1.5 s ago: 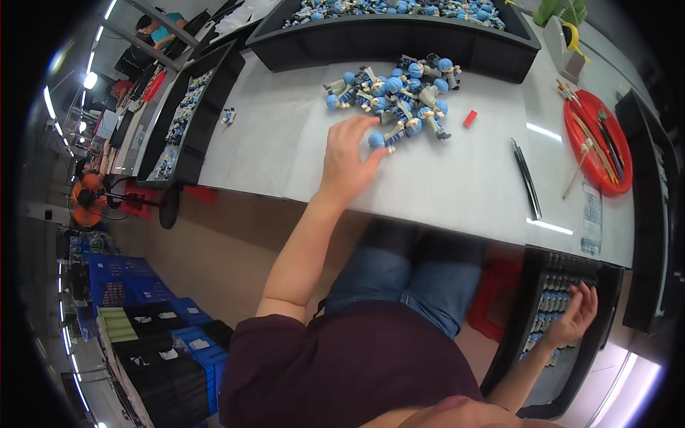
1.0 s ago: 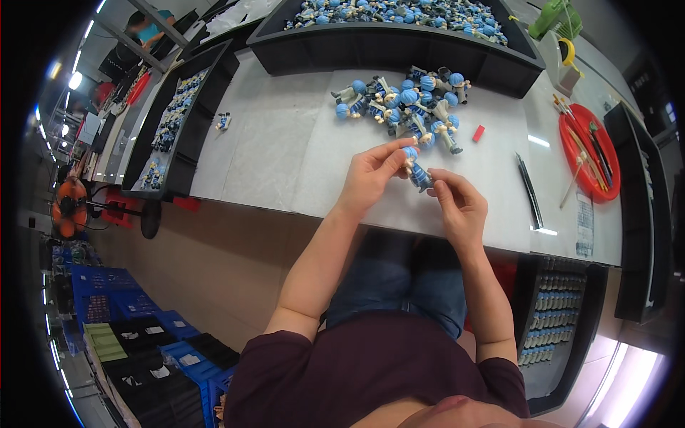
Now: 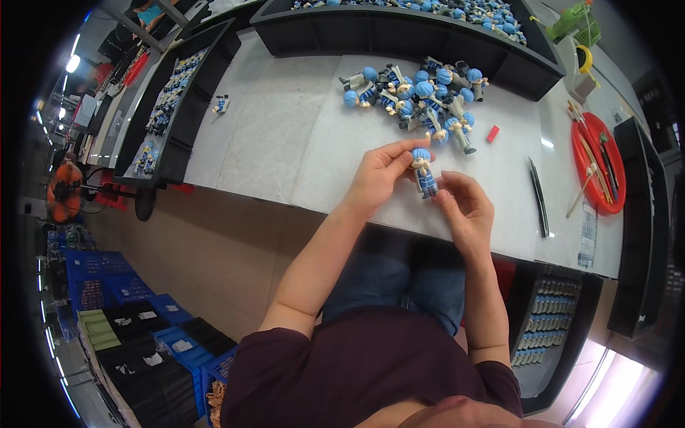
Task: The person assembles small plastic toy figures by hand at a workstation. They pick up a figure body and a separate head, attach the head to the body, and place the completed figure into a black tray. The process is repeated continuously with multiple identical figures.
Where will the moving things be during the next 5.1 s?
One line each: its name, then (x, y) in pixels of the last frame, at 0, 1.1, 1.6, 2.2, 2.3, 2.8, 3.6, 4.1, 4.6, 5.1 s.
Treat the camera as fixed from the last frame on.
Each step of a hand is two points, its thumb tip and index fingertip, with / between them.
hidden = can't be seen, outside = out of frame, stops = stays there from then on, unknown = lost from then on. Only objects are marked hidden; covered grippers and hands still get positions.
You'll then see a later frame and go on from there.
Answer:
blue-haired toy figure: (424, 173) (427, 173) (428, 171) (432, 172) (437, 171) (435, 172) (458, 191) (566, 357) (542, 353) hidden
left hand: (411, 153)/(427, 143) (412, 152)/(425, 142) (416, 154)/(424, 142) (418, 157)/(427, 146) (418, 161)/(423, 149) (418, 172)/(419, 149) (405, 183)/(415, 156) (390, 163)/(399, 145) (392, 158)/(400, 141) (415, 167)/(421, 152)
right hand: (439, 193)/(442, 174) (446, 187)/(439, 173) (432, 196)/(443, 171) (440, 193)/(452, 169) (439, 193)/(458, 168) (434, 193)/(455, 163) (465, 205)/(479, 186) (562, 357)/(566, 359) (541, 356)/(544, 356) (560, 348)/(563, 354)

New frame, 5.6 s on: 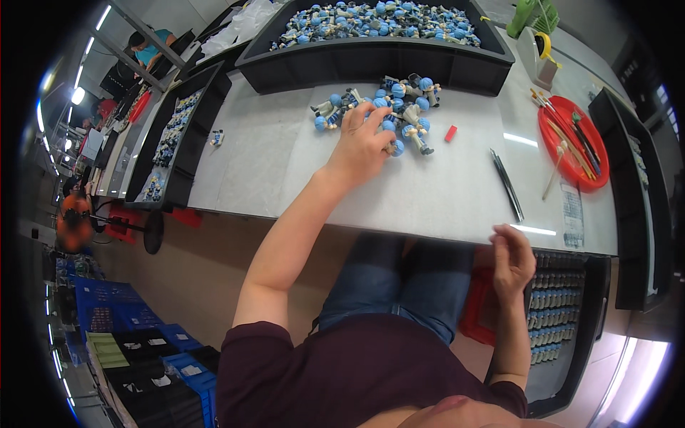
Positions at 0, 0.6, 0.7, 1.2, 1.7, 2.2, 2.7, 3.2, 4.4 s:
blue-haired toy figure: (390, 141) (389, 181) (388, 182) (384, 180) stops
left hand: (385, 149)/(392, 136) (398, 196)/(385, 161) (398, 197)/(385, 161) (378, 170)/(384, 157) (365, 162)/(377, 152) (363, 162)/(376, 152) (367, 165)/(378, 153) (362, 162)/(376, 153) (368, 167)/(375, 155)
right hand: (501, 240)/(504, 227) (408, 182)/(407, 164) (409, 181)/(407, 165) (398, 186)/(401, 169) (394, 194)/(395, 173) (390, 196)/(395, 173) (388, 199)/(395, 174) (389, 198)/(392, 179) (395, 190)/(393, 178)

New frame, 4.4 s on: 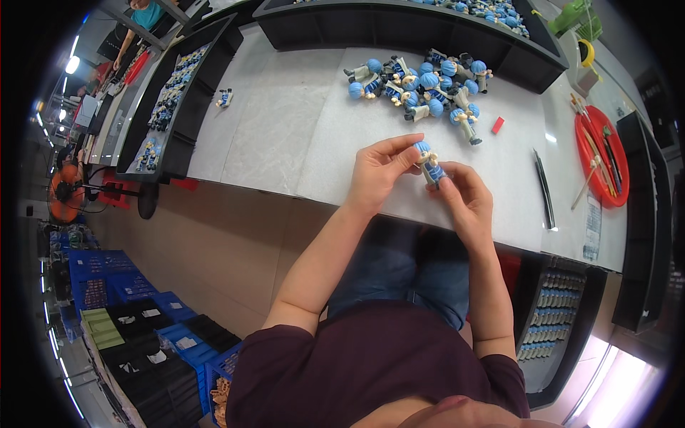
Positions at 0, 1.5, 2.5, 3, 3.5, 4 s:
blue-haired toy figure: (429, 165) (432, 163) (432, 166) (439, 177) (440, 182) (443, 184)
small red block: (497, 125) (497, 125) (497, 125) (501, 119) (503, 154) (475, 177)
left hand: (415, 151)/(422, 136) (421, 165)/(426, 140) (430, 176)/(433, 148) (439, 194)/(436, 169) (438, 198)/(440, 176) (440, 209)/(439, 185)
right hand: (443, 180)/(439, 165) (436, 186)/(448, 161) (438, 187)/(451, 159) (498, 122)/(507, 108) (508, 155)/(504, 136) (479, 178)/(485, 160)

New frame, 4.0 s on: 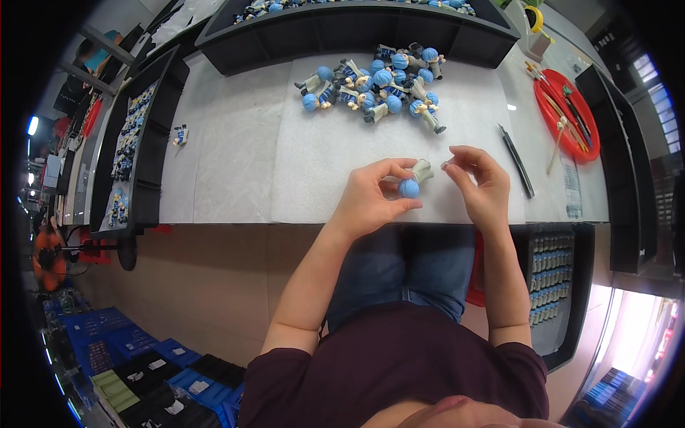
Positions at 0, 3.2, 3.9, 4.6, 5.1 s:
blue-haired toy figure: (383, 108) (383, 108) (409, 155) (396, 162) (400, 164)
small red block: (446, 165) (467, 125) stops
left hand: (417, 205)/(412, 181) (402, 177)/(408, 166) (404, 161)/(406, 155) (382, 152)/(383, 134) (384, 154)/(391, 138)
right hand: (450, 166)/(453, 147) (576, 294)/(581, 296) (433, 188)/(437, 157) (412, 170)/(421, 148) (418, 169)/(410, 158)

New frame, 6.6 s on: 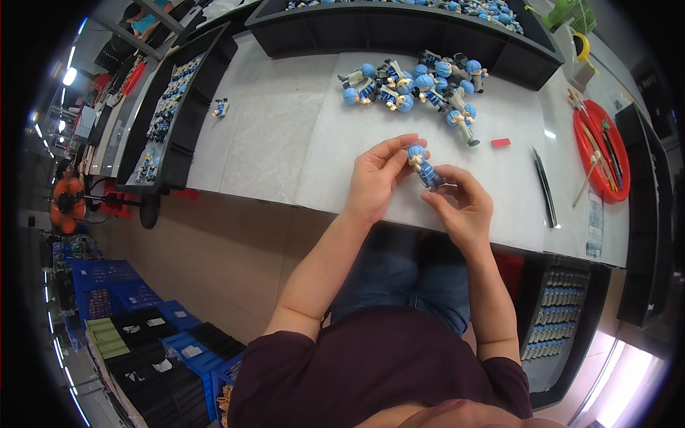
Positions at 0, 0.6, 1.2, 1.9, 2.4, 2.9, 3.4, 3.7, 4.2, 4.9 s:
left hand: (403, 149)/(416, 138) (406, 154)/(418, 140) (413, 170)/(416, 143) (413, 171)/(413, 145) (408, 158)/(410, 133) (415, 168)/(418, 134) (414, 168)/(422, 137) (415, 168)/(424, 138) (412, 169)/(423, 136) (415, 164)/(419, 144)
right hand: (426, 194)/(437, 169) (427, 196)/(438, 168) (439, 191)/(447, 163) (438, 191)/(445, 164) (428, 187)/(440, 170) (425, 190)/(438, 173) stops

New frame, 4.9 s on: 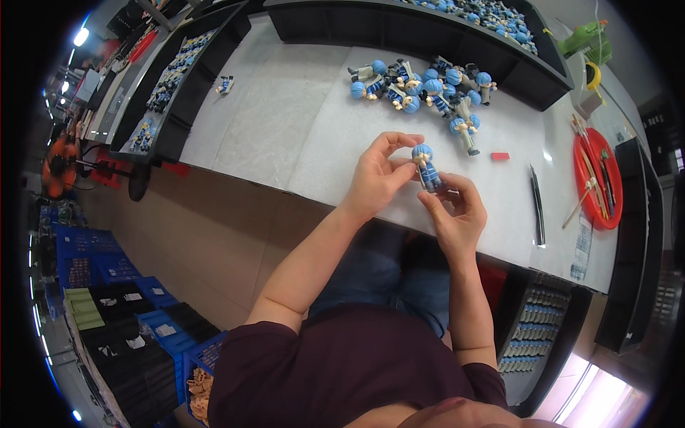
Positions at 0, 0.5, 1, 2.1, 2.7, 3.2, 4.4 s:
blue-haired toy figure: (426, 167) (425, 170) (422, 164) (426, 168) (420, 171) (518, 223) (535, 363)
left hand: (414, 165)/(420, 146) (413, 172)/(416, 155) (409, 156)/(417, 137) (408, 151)/(417, 141) (408, 164)/(410, 140) (381, 151)/(390, 131) (374, 132)/(381, 121)
right hand: (422, 195)/(440, 174) (417, 197)/(437, 178) (418, 191)/(436, 174) (424, 193)/(443, 170) (442, 194)/(446, 169) (514, 234)/(535, 219) (533, 367)/(538, 366)

